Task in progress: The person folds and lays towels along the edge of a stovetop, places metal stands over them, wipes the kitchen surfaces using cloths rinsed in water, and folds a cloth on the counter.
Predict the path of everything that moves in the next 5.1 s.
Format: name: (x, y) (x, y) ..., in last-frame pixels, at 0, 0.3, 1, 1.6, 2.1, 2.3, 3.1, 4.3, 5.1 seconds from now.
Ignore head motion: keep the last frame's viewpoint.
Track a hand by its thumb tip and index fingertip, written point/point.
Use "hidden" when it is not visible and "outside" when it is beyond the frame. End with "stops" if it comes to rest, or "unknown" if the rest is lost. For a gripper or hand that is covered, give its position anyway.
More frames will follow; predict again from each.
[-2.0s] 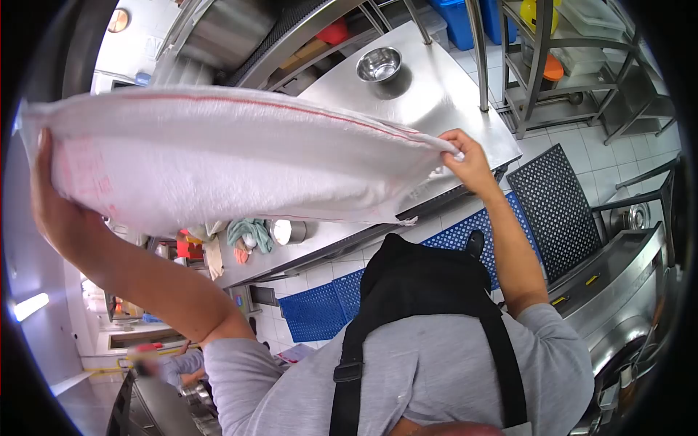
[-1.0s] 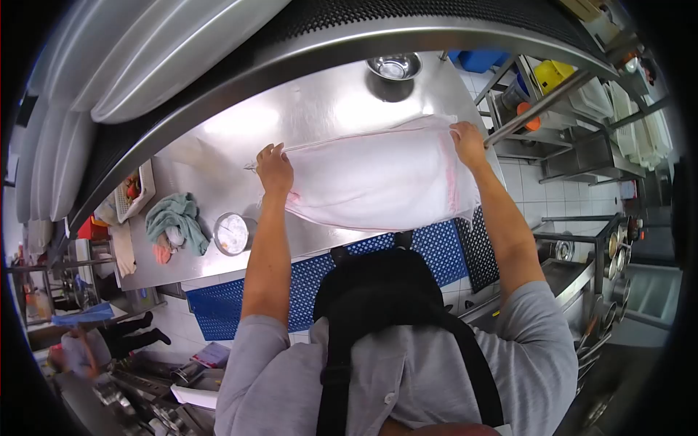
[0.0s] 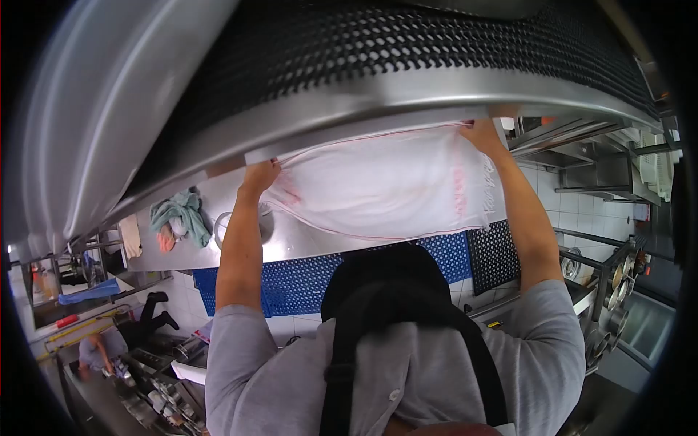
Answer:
white towel with red print: (380, 183) (375, 194) (362, 189) (366, 216) (376, 206) (374, 218) (377, 188) (382, 200) (379, 199)
left hand: (274, 162)/(273, 160) (251, 160)/(248, 158) (186, 161)/(185, 153) (166, 173)/(174, 158) (166, 170)/(171, 159) (164, 176)/(168, 166) (253, 182)/(256, 178) (263, 217)/(263, 217) (274, 178)/(275, 174)
right hand: (463, 127)/(469, 123) (497, 141)/(501, 129) (580, 158)/(588, 161) (578, 187)/(590, 193) (584, 196)/(581, 186) (585, 205)/(581, 198) (496, 188)/(494, 183) (489, 233)/(488, 230) (493, 192)/(496, 183)

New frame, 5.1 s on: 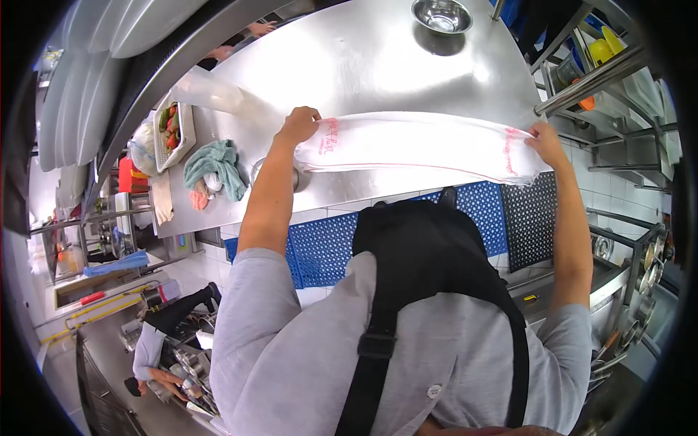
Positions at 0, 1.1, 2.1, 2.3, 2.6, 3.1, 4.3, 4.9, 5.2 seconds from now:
white towel with red print: (420, 142) (421, 368) (275, 378) (280, 360) (281, 362) (293, 362) (278, 365) (281, 356) (280, 356)
left hand: (315, 124)/(316, 121) (453, 192)/(462, 193) (348, 396)/(350, 397) (344, 375)/(347, 375) (342, 377)/(346, 376) (352, 378)/(357, 376) (325, 373)/(330, 381) (322, 359)/(332, 377) (326, 359)/(334, 376)
right hand: (531, 141)/(533, 132) (402, 433)/(404, 433) (225, 373)/(224, 371) (233, 357)/(233, 357) (235, 360)/(235, 359) (243, 362)/(242, 360) (229, 358)/(230, 355) (238, 343)/(240, 339) (243, 339)/(245, 338)

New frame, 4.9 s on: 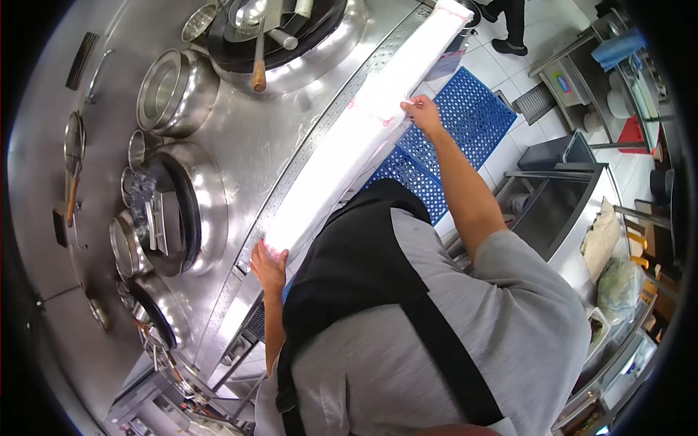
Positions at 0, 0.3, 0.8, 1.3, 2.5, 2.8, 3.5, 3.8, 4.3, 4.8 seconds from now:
white towel with red print: (327, 180) (328, 172) (321, 176) (309, 187) (303, 201) stops
long metal stand: (161, 223) (161, 223) (161, 223) (161, 223) (161, 223) (157, 224) (148, 216) (156, 210) (155, 258) (252, 284)
left hand: (286, 252)/(258, 241) (285, 253)/(258, 240) (293, 259)/(258, 237) (284, 262)/(256, 247) (191, 277)/(178, 277) (155, 263)/(156, 263) (155, 232)/(157, 231) (149, 246)/(151, 240) (138, 290)/(139, 282) (232, 313)/(234, 309)
right hand: (402, 102)/(405, 101) (399, 119)/(400, 114) (386, 115)/(362, 89) (377, 116)/(353, 105) (242, 174)/(224, 161) (151, 201)/(154, 192) (150, 235)/(155, 239) (157, 211)/(156, 213) (144, 235)/(145, 235) (248, 269)/(245, 266)

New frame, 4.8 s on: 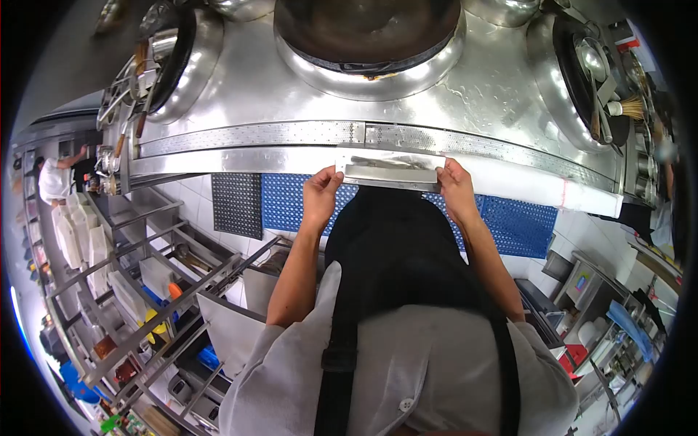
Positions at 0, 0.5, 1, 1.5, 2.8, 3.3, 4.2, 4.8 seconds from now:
long metal stand: (390, 171) (384, 167) (379, 167) (375, 162) (383, 169) stops
left hand: (341, 173)/(344, 169) (338, 165)/(342, 167) (336, 159)/(336, 165) (344, 176)/(328, 148) outside (535, 6)/(527, 17) (573, 87)/(573, 69) (593, 105)/(578, 107)
right hand: (436, 170)/(430, 161) (425, 163)/(420, 160) (416, 161)/(421, 164) (413, 174)/(424, 144) (494, 57)/(495, 47) (518, 18)/(509, 14) (576, 82)/(570, 73) (625, 177)/(623, 170)

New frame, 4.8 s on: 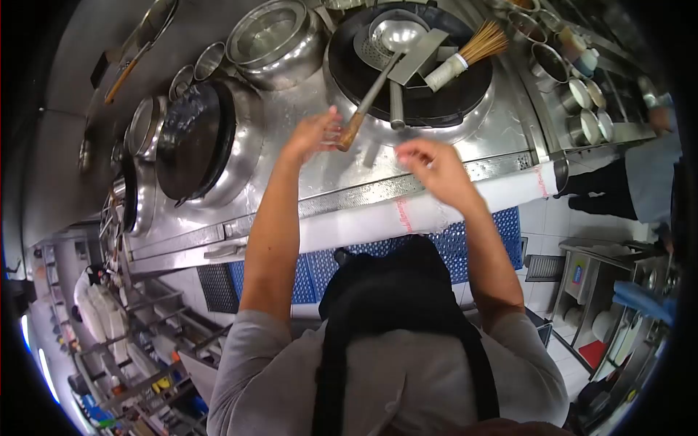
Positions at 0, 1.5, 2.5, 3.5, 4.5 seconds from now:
white towel with red print: (347, 227) (332, 242) (350, 229) (355, 222) (330, 228)
left hand: (333, 112)/(337, 123) (369, 322)/(377, 331) (420, 231)/(418, 231) (434, 232)/(428, 236) (442, 223)/(437, 228)
right hand: (403, 163)/(398, 156) (433, 215)/(424, 194) (418, 201)/(418, 194) (425, 193)/(420, 185) (434, 229)/(415, 195)

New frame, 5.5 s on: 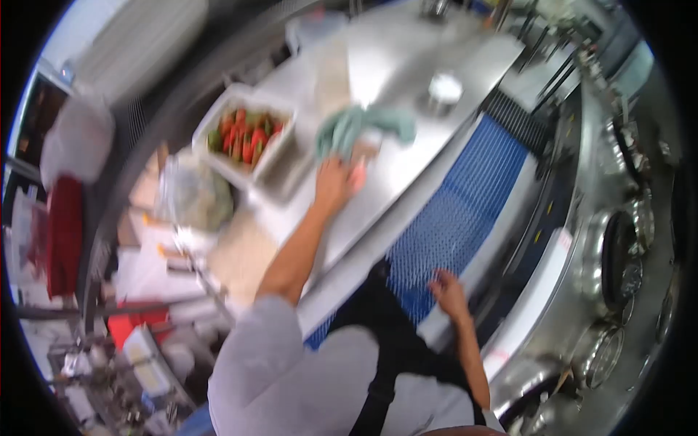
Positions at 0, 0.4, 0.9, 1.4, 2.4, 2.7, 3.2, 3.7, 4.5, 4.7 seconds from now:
small pink cloth: (357, 174) (403, 222) (469, 226) (503, 264) (474, 355) (469, 365) (476, 383) (484, 391) (485, 390) (502, 403)
left hand: (354, 174)/(349, 167) (398, 200)/(392, 205) (493, 187)/(494, 207) (502, 250)/(516, 234) (483, 352)/(486, 345) (480, 357)/(483, 351) (491, 369)/(489, 369) (502, 375)/(499, 375) (477, 374)/(493, 387) (512, 399)/(521, 405)
right hand: (431, 285)/(437, 272) (440, 214)/(439, 203) (478, 259)/(484, 244) (518, 273)/(514, 270) (471, 359)/(469, 359) (457, 381)/(456, 379) (461, 400)/(461, 398) (469, 405)/(467, 405) (466, 384)/(483, 395) (496, 405)/(503, 414)

